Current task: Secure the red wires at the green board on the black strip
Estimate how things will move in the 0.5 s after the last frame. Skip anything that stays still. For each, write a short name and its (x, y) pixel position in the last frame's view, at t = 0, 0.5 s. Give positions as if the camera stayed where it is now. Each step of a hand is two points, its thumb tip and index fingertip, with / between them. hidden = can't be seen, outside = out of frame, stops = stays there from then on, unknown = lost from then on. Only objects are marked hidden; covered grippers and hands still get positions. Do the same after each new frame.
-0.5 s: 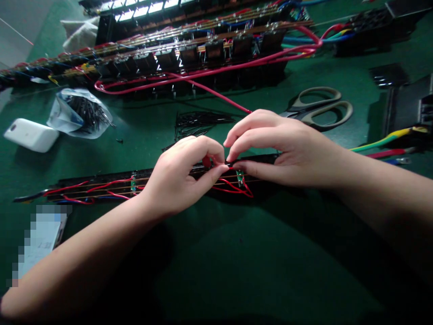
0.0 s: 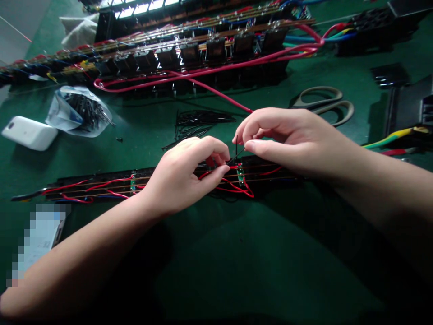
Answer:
right hand: (243, 146)/(245, 150) (243, 135)/(245, 141)

